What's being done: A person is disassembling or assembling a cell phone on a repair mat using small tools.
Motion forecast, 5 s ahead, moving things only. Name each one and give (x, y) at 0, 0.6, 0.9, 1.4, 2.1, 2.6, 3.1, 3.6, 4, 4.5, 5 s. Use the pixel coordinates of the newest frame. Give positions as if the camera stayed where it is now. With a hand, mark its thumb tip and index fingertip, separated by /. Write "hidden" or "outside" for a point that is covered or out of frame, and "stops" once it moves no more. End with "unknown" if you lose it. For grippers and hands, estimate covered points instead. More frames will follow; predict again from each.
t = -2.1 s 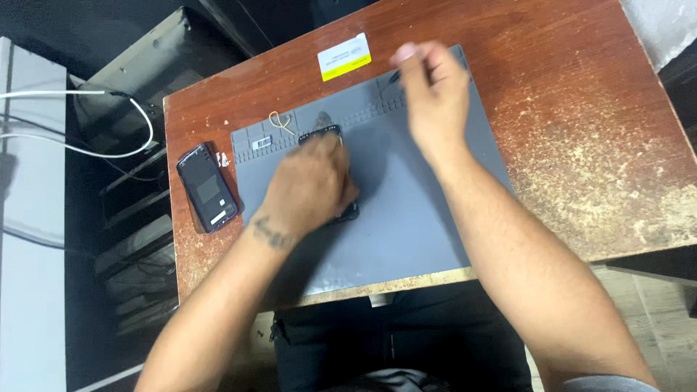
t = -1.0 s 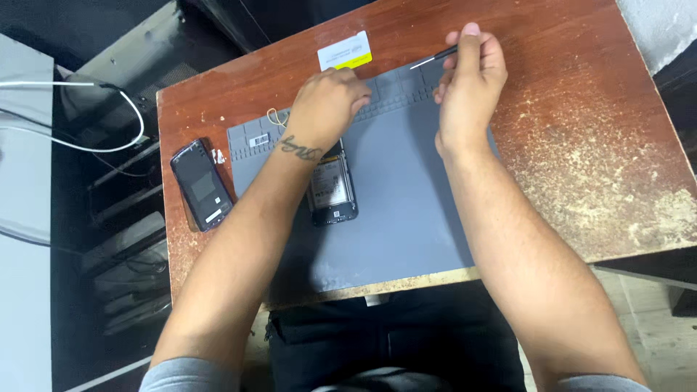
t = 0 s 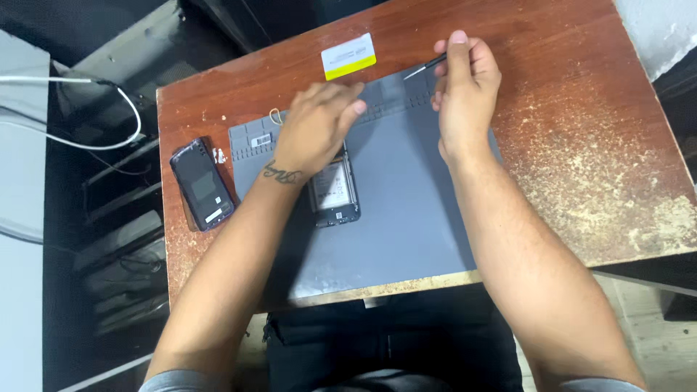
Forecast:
small black precision screwdriver: (430, 64) (329, 206) (330, 210) (336, 211) (332, 214) (324, 220) (327, 218) (316, 225) (328, 222) stops
left hand: (359, 109)/(365, 95) (311, 212)/(316, 205) (315, 220)/(320, 220) (333, 217)/(335, 211) (332, 226)/(330, 216) (333, 229)/(327, 220) (334, 228)/(330, 221) (337, 231)/(328, 223) (337, 229)/(325, 221) stops
right hand: (462, 37)/(442, 55) (316, 218)/(327, 206) (312, 222)/(335, 212) (320, 212)/(342, 211) (315, 219)/(338, 213) (315, 232)/(329, 222) (324, 236)/(313, 226) (312, 230)/(315, 230) (329, 236)/(323, 216) (324, 234)/(314, 218) (321, 223)/(319, 219)

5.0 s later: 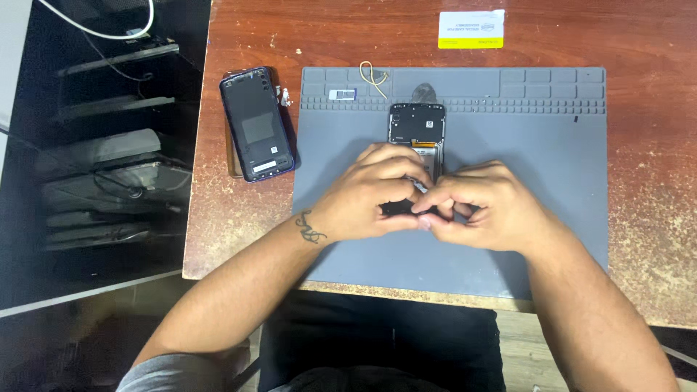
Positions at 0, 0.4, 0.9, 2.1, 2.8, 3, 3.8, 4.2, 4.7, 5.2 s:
small black precision screwdriver: (429, 211) (422, 210) (426, 212) (427, 210) (500, 120) (533, 88) (532, 93) (549, 88) (594, 72) (581, 71)
left hand: (432, 225)/(414, 207) (427, 222)/(410, 208) (427, 222)/(412, 210) (420, 230)/(401, 208) (425, 213)/(411, 225) (400, 207)/(407, 216) (393, 208)/(394, 209) (425, 186)/(415, 176) (456, 100)/(455, 91) (453, 97)/(464, 97)
right hand: (419, 216)/(422, 212) (418, 215)/(421, 204) (416, 220)/(418, 209) (418, 210)/(408, 210) (516, 106)/(511, 102) (562, 76)/(552, 69) (555, 77)/(550, 71) (577, 71)/(569, 65) (635, 56)/(621, 56) (622, 54)/(611, 56)

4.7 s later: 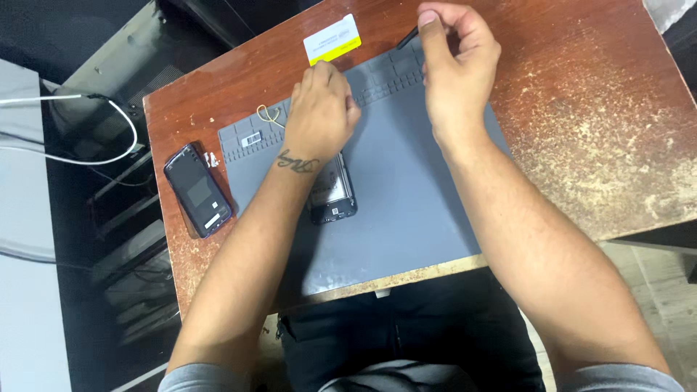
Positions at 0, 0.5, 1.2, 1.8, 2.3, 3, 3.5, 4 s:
small black precision screwdriver: (408, 38) (397, 43) (386, 65) (389, 61) (380, 82) (319, 199) stops
left hand: (347, 102)/(342, 96) (332, 104)/(341, 100) (318, 218)/(307, 214) unknown
right hand: (429, 11)/(422, 16) (415, 16)/(414, 20) (394, 38)/(402, 40) (395, 35)/(404, 41) (388, 53)/(402, 60) (313, 215)/(319, 197) (314, 200)/(321, 192) (314, 200)/(320, 192)

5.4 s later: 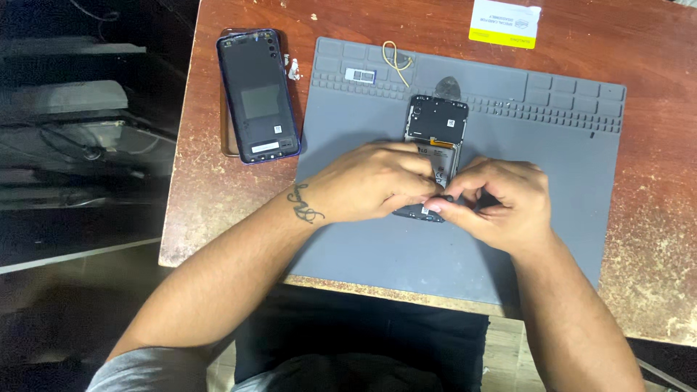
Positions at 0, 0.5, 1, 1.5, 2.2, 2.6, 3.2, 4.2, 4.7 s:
right hand: (429, 197)/(448, 196) (428, 201)/(446, 199) (426, 201)/(444, 201) (442, 192)/(421, 192) (436, 204)/(438, 196) (432, 212)/(438, 192) (435, 214)/(434, 190) (441, 203)/(431, 199) (442, 200)/(426, 198)

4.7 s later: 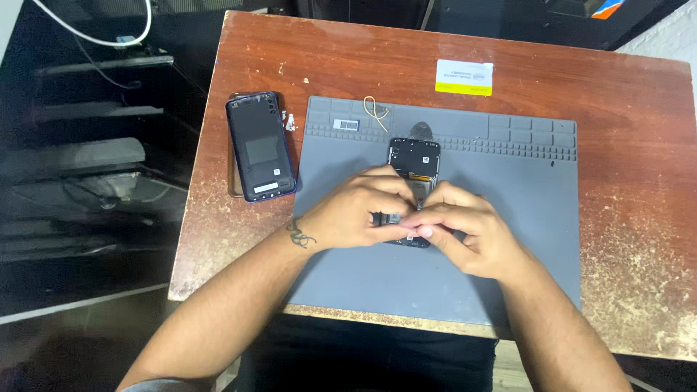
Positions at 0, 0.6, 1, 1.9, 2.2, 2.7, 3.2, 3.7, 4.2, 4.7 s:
small black precision screwdriver: hidden hidden hidden (539, 139) (571, 124) (565, 123) (561, 126) (494, 155) (431, 222) (423, 231)
left hand: (416, 236)/(407, 226) (418, 233)/(407, 228) (414, 234)/(402, 223) (405, 222)/(392, 229) (422, 210)/(416, 204) (463, 140)/(463, 139) (471, 141)/(465, 141) (431, 160)/(449, 150) (416, 227)/(422, 216) (410, 239)/(411, 234)
right hand: (420, 225)/(406, 224) (420, 223)/(405, 221) (413, 228)/(405, 224) (566, 135)/(550, 126) (607, 122)/(592, 115) (604, 123)/(592, 116) (602, 122)/(589, 115) (521, 137)/(529, 140) (417, 226)/(432, 221) (406, 233)/(423, 230)

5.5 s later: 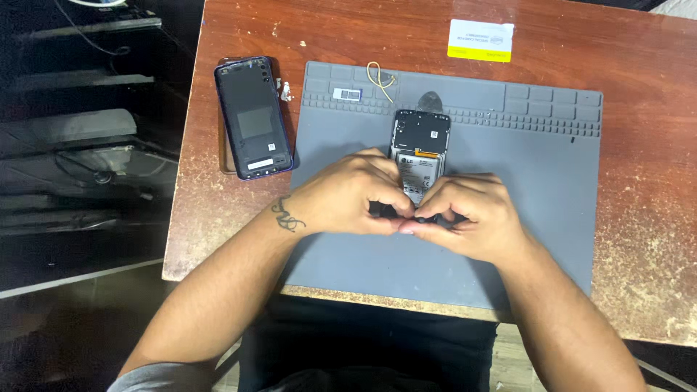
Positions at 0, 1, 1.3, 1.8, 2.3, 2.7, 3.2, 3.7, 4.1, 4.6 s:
small black precision screwdriver: (420, 220) (417, 227) (413, 227) (412, 227) (411, 228) (410, 228) (419, 210) (428, 192) (434, 179) (512, 117)
left hand: (403, 224)/(409, 219) (405, 230)/(404, 226) (406, 233)/(405, 228) (407, 237)/(405, 228) (408, 238)/(404, 228) (406, 234)/(405, 229) (413, 233)/(388, 216) (402, 229)/(383, 215) (403, 237)/(401, 217) (394, 223)/(389, 234)
right hand: (403, 220)/(421, 218) (409, 237)/(404, 218) (404, 230)/(402, 226) (407, 236)/(413, 225) (403, 238)/(414, 226) (406, 226)/(407, 227) (408, 227)/(402, 226) (400, 225)/(399, 219) (426, 192)/(422, 166) (497, 123)/(524, 93)

